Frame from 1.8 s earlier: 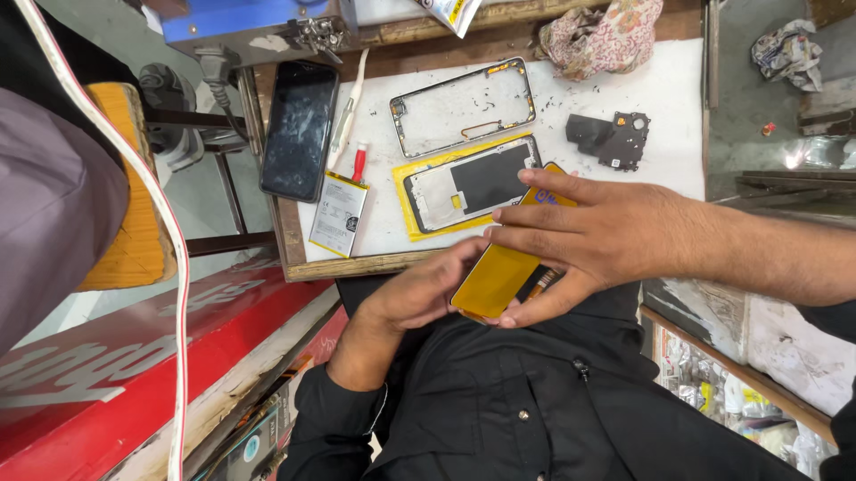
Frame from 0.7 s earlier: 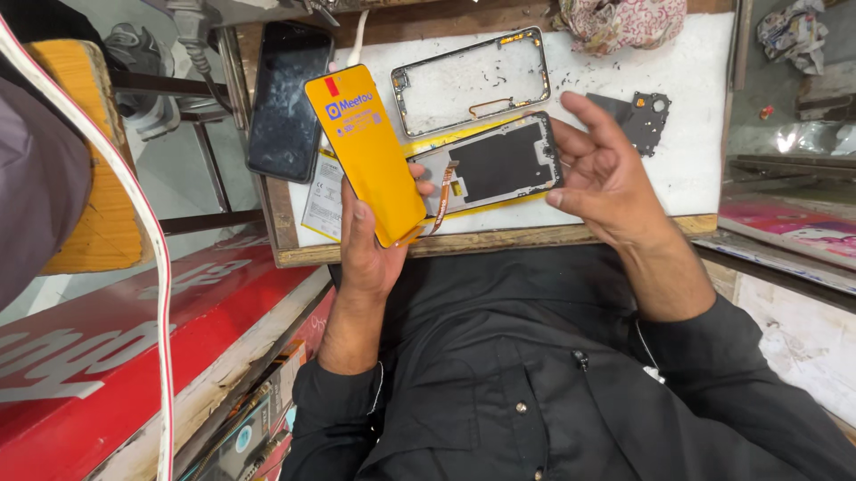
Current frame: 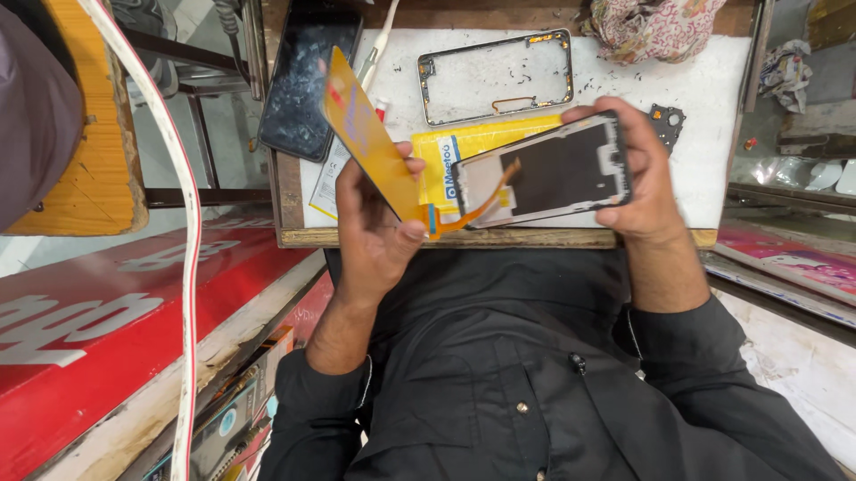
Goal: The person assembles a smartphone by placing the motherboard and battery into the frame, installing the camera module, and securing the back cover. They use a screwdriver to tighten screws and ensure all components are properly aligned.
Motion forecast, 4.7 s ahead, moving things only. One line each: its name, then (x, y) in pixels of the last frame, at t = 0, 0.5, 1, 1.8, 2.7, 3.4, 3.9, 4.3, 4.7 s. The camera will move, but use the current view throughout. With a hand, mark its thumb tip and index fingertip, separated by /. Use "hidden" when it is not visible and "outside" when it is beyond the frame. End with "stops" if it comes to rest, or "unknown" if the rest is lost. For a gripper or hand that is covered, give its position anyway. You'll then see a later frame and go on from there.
replacement display with yellow backing: (373, 144) (388, 186) (500, 181) (566, 192) (546, 172) hidden hidden hidden hidden
phone chassis with motherboard: (540, 171) (573, 172) (591, 178) hidden (544, 160) (534, 158) (535, 147) (531, 178) (529, 173)
left hand: (418, 230)/(376, 155) (441, 278)/(384, 189) (501, 268)/(472, 175) (532, 265)/(534, 187) (464, 199)/(448, 161) (462, 208)/(478, 196) (509, 241)/(521, 216) (512, 190)/(524, 158) (515, 170)/(537, 141)
right hand: (593, 212)/(595, 92) (632, 216)/(640, 92) (630, 226)/(636, 97) (609, 232)/(603, 104) (614, 164)/(621, 108) (641, 133)/(639, 72) (631, 99)/(572, 56) (612, 123)/(554, 79) (603, 120)/(554, 77)

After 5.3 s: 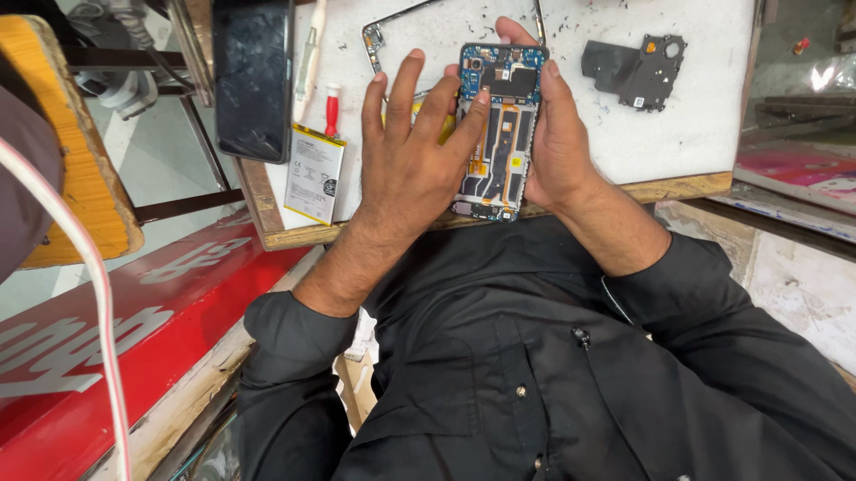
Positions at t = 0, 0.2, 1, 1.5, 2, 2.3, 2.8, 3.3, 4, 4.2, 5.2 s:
phone chassis with motherboard: (496, 132) (494, 138) (468, 141) stops
phone battery with yellow edges: (314, 175) (314, 175) (314, 175) (314, 175) (284, 181) (304, 177) (464, 150) (463, 142) (460, 147) (461, 145) (455, 139)
left hand: (470, 130)/(482, 100) (470, 127)/(485, 96) (418, 137)/(431, 111) (350, 190)/(309, 150) (286, 223)/(270, 193) (310, 213)/(302, 183) (435, 178)/(457, 144) (442, 172)/(462, 133) (456, 190)/(457, 128) (461, 190)/(455, 128) (469, 183)/(487, 149)
right hand: (549, 51)/(493, 7) (528, 59)/(491, 8) (589, 135)/(585, 105) (521, 183)/(506, 153) (493, 191)/(490, 181) (490, 192)/(481, 170) (494, 200)/(491, 184) (490, 223)/(484, 178) (494, 225)/(488, 182) (495, 226)/(488, 181) (509, 219)/(517, 163)

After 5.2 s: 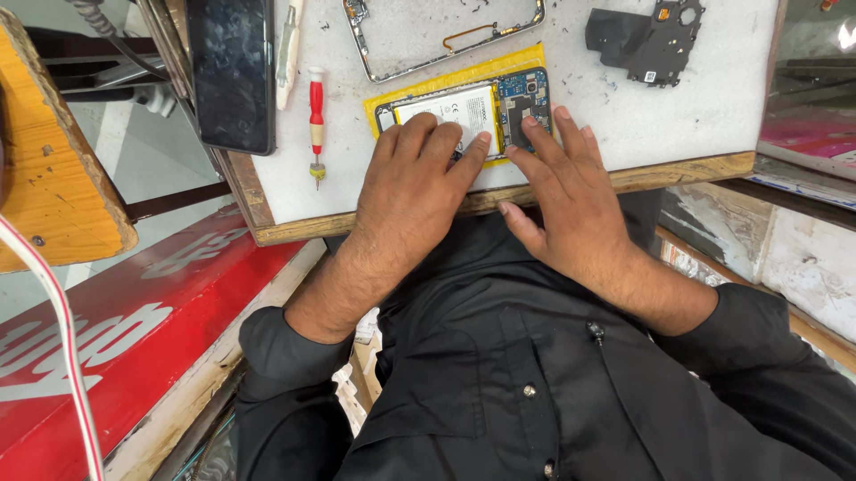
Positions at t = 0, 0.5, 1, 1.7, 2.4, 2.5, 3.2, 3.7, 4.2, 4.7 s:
silver outer phone frame: (444, 16) (444, 16) (444, 16) (444, 16) (444, 16) (444, 16) (444, 16) (444, 16) (433, 36) (431, 58)
left hand: (463, 174)/(481, 136) (454, 182)/(481, 142) (447, 184)/(478, 145) (447, 188)/(475, 148) (479, 156)/(492, 130) (483, 154)/(490, 135) (492, 118)/(471, 120) (499, 116)/(476, 113) (347, 50)/outside (340, 94)/(322, 61)
right hand: (507, 210)/(515, 150) (505, 205)/(510, 147) (506, 194)/(498, 147) (487, 149)/(484, 111) (540, 169)/(527, 148) (541, 167)/(526, 151) (534, 167)/(524, 153) (535, 165)/(526, 154) (563, 135)/(549, 129) (522, 23)/outside

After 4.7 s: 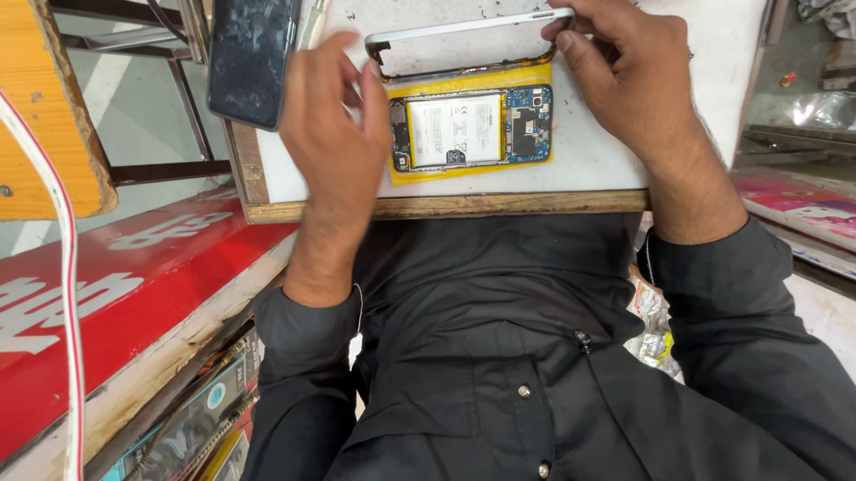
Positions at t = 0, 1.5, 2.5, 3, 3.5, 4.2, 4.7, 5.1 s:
silver outer phone frame: (467, 47) (483, 59) (483, 62) (467, 65) (479, 128) (473, 130) stops
left hand: (374, 69)/(365, 32) (487, 109)/(504, 86) (490, 111)/(509, 90) (493, 120)/(507, 91) (395, 175)/(387, 155) (377, 149)/(360, 119) (399, 133)/(386, 102) (390, 115)/(385, 100)
right hand: (559, 24)/outside (570, 24)/outside (565, 27)/(558, 8) (564, 45)/(557, 14) (570, 115)/(555, 95) (561, 160)/(560, 121) (529, 180)/(555, 106) (525, 176)/(553, 100)

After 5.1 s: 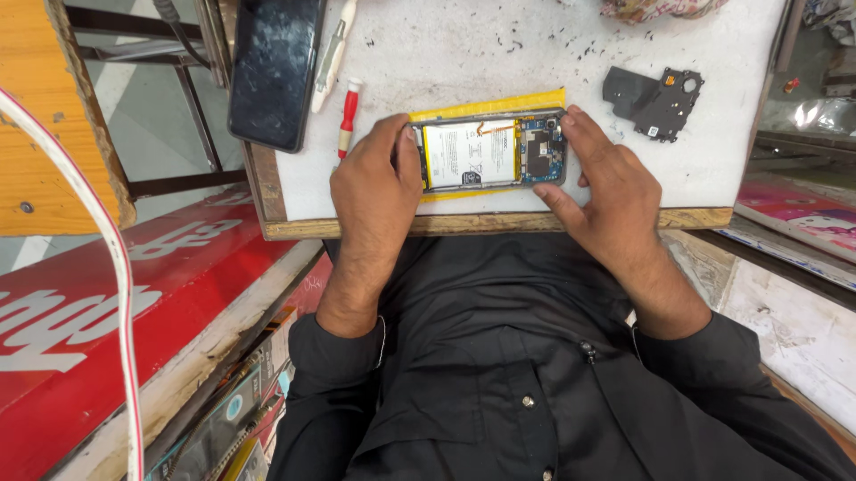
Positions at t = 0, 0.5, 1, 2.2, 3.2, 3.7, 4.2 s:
silver outer phone frame: (488, 151) (485, 151) (494, 143) (499, 120) stops
black motherboard cover: (653, 102) (653, 102) (653, 102) (622, 154) (526, 145) stops
left hand: (406, 132)/(401, 116) (415, 137)/(405, 110) (449, 194)/(436, 107) (429, 141)/(415, 99) (426, 141)/(418, 101) (431, 140)/(424, 104) (428, 136)/(411, 95)
right hand: (538, 192)/(569, 119) (542, 198)/(576, 121) (634, 151)/(671, 103) (644, 183)/(686, 145) (546, 196)/(551, 151) (570, 174)/(566, 151) (573, 164)/(576, 134)

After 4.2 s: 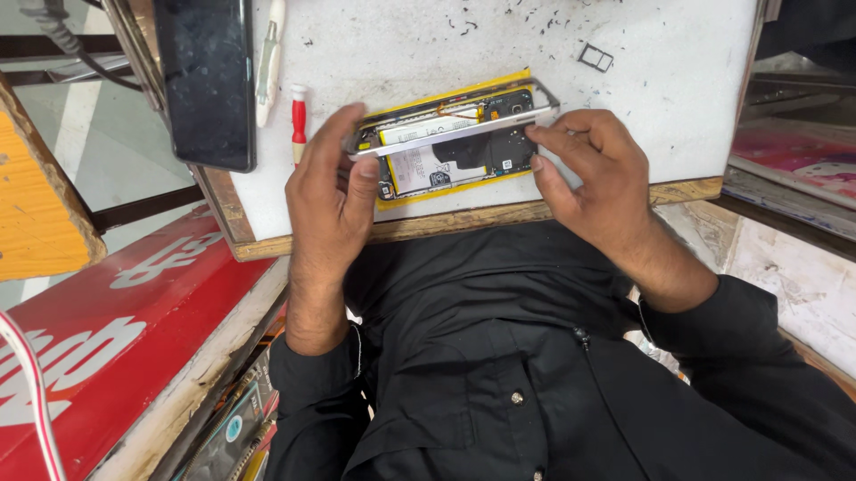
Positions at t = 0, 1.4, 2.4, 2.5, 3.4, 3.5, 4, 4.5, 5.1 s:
silver outer phone frame: (453, 120) (456, 53) stops
black motherboard cover: (488, 140) (502, 129) (504, 132) (503, 131) (503, 137) (502, 136) (501, 137) (501, 136) (493, 143)
left hand: (375, 154)/(355, 109) (505, 177)/(515, 136) (502, 185)/(516, 143) (501, 185)/(515, 144) (502, 187)/(515, 147) (502, 188)/(515, 149) (502, 191)/(510, 154) (494, 195)/(501, 158) (379, 57)/(347, 5)
right hand: (540, 160)/(538, 129) (562, 147)/(540, 131) (565, 170)/(538, 150) (565, 169)/(539, 152) (551, 155)/(540, 129) (548, 155)/(540, 131) (540, 156)/(536, 142) (526, 181)/(521, 146) (508, 205)/(513, 162)

